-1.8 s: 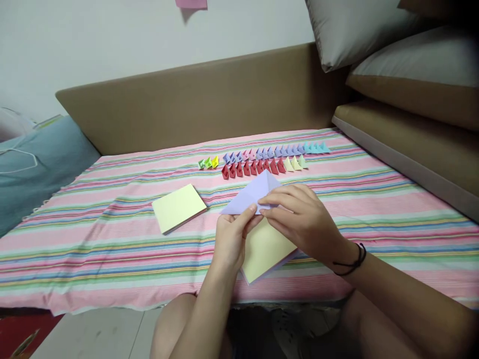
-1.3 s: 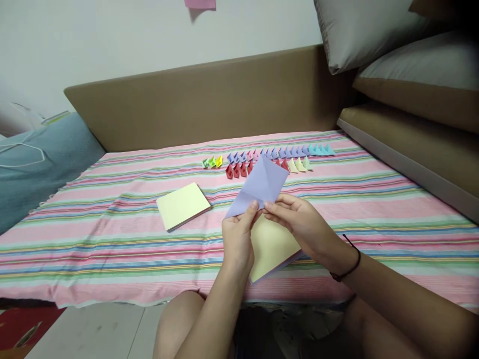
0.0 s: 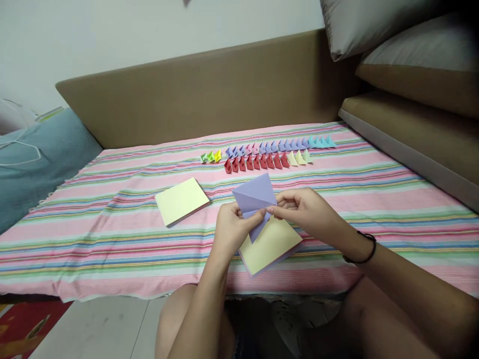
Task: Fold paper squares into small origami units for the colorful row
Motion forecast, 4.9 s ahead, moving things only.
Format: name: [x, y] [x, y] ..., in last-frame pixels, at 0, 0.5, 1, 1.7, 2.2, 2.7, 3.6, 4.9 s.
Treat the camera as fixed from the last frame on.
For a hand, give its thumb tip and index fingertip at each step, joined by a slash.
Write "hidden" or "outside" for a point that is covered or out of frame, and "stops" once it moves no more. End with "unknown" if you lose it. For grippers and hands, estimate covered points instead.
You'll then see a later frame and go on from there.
purple origami paper: [256, 201] [256, 210] [267, 194] [262, 191] [273, 180] [267, 189] [260, 194] [263, 197]
left hand: [267, 211]/[266, 214] [263, 219]/[262, 222] [255, 204]/[254, 199] [277, 209]/[274, 208] [267, 220]/[261, 213] [266, 211]/[263, 192] [268, 204]/[268, 206] [275, 216]/[271, 213]
right hand: [268, 212]/[271, 217] [270, 219]/[277, 224] [282, 201]/[283, 207] [272, 204]/[275, 206] [283, 191]/[284, 195] [293, 192]/[278, 188] [269, 208]/[266, 197] [270, 208]/[274, 211]

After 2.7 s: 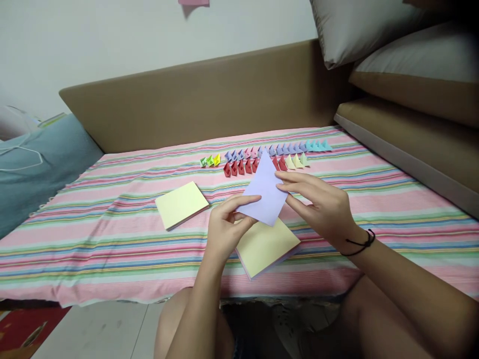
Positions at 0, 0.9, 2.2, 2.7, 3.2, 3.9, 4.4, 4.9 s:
purple origami paper: [264, 192] [257, 197] [261, 200] [269, 195] [261, 207] [266, 218] [277, 224] [280, 221]
left hand: [263, 213]/[260, 195] [265, 207]/[266, 208] [272, 219]/[269, 215] [252, 205]/[253, 206] [260, 207]/[258, 211] [266, 213]/[261, 210] [268, 223]/[265, 223] [273, 219]/[267, 228]
right hand: [289, 195]/[275, 191] [266, 210]/[264, 200] [267, 210]/[271, 213] [276, 204]/[279, 207] [269, 216]/[276, 219] [269, 205]/[272, 208] [275, 209]/[273, 207] [277, 202]/[277, 205]

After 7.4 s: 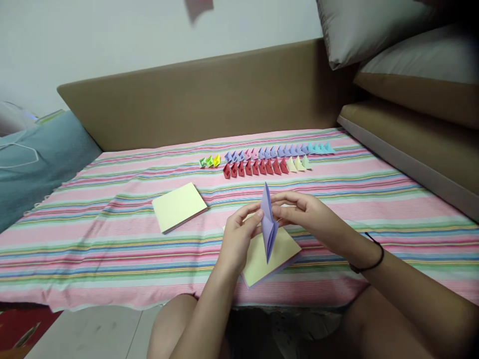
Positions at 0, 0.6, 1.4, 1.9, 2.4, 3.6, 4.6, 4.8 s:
purple origami paper: [268, 222] [269, 211] [271, 210] [269, 213] [269, 213] [272, 218] [284, 224] [286, 232]
left hand: [267, 212]/[267, 203] [279, 215]/[273, 194] [267, 211]/[272, 200] [260, 213]/[263, 200] [257, 211]/[263, 195] [257, 203]/[262, 196] [269, 210]/[265, 195] [268, 210]/[270, 205]
right hand: [272, 209]/[265, 203] [275, 204]/[266, 196] [282, 210]/[272, 195] [282, 207]/[269, 200] [286, 206]/[272, 198] [283, 209]/[265, 204] [290, 210]/[274, 202] [287, 218]/[270, 210]

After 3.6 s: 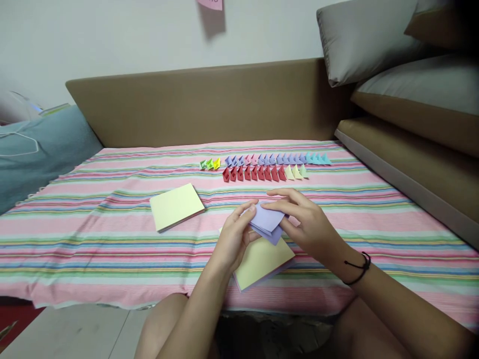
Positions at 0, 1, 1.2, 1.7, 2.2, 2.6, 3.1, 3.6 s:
purple origami paper: [268, 221] [279, 227] [281, 235] [281, 242] [282, 243] [270, 228] [269, 237] [267, 241]
left hand: [255, 205]/[260, 200] [266, 213]/[263, 198] [265, 213]/[267, 208] [266, 215]/[266, 217] [266, 215]/[266, 221] [256, 209]/[255, 216] [266, 219]/[259, 211] [264, 216]/[262, 220]
right hand: [279, 213]/[262, 208] [286, 214]/[271, 205] [283, 222]/[267, 212] [285, 224]/[270, 216] [282, 223]/[273, 214] [279, 215]/[269, 197] [270, 221]/[268, 224] [268, 229]/[271, 235]

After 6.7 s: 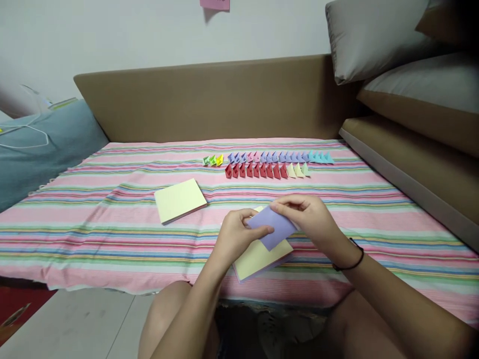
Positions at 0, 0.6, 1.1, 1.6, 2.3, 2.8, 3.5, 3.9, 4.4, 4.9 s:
purple origami paper: [271, 226] [275, 232] [265, 225] [266, 211] [265, 209] [265, 209] [270, 212] [270, 219] [267, 225] [268, 225]
left hand: [276, 230]/[268, 226] [275, 226]/[271, 231] [259, 210]/[255, 222] [257, 209]/[249, 198] [259, 225]/[254, 202] [255, 211]/[262, 208] [261, 213]/[259, 206] [263, 213]/[257, 203] [261, 213]/[256, 209] [258, 211]/[258, 211]
right hand: [273, 205]/[271, 210] [268, 212]/[265, 217] [269, 211]/[268, 216] [275, 202]/[270, 198] [282, 218]/[274, 206] [277, 205]/[271, 210] [271, 207]/[272, 210] [266, 212]/[269, 214] stops

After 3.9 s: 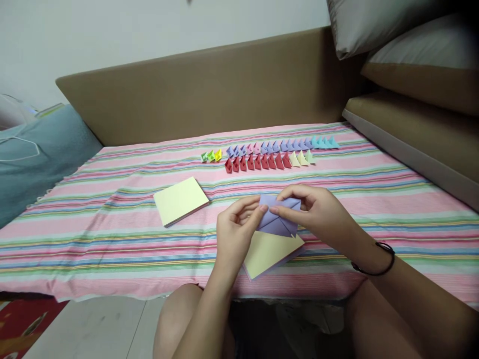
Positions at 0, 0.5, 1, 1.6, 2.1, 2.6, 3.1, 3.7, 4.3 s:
purple origami paper: [278, 214] [276, 221] [276, 221] [270, 213] stops
left hand: [270, 208]/[262, 198] [267, 208]/[261, 204] [264, 206]/[264, 206] [253, 201]/[253, 200] stops
right hand: [273, 206]/[277, 208] [271, 204]/[275, 208] [271, 205]/[274, 205] [263, 211]/[263, 207] [262, 214]/[261, 209] [263, 212]/[260, 209] [263, 210]/[263, 211] [272, 199]/[278, 210] [281, 186]/[275, 203]

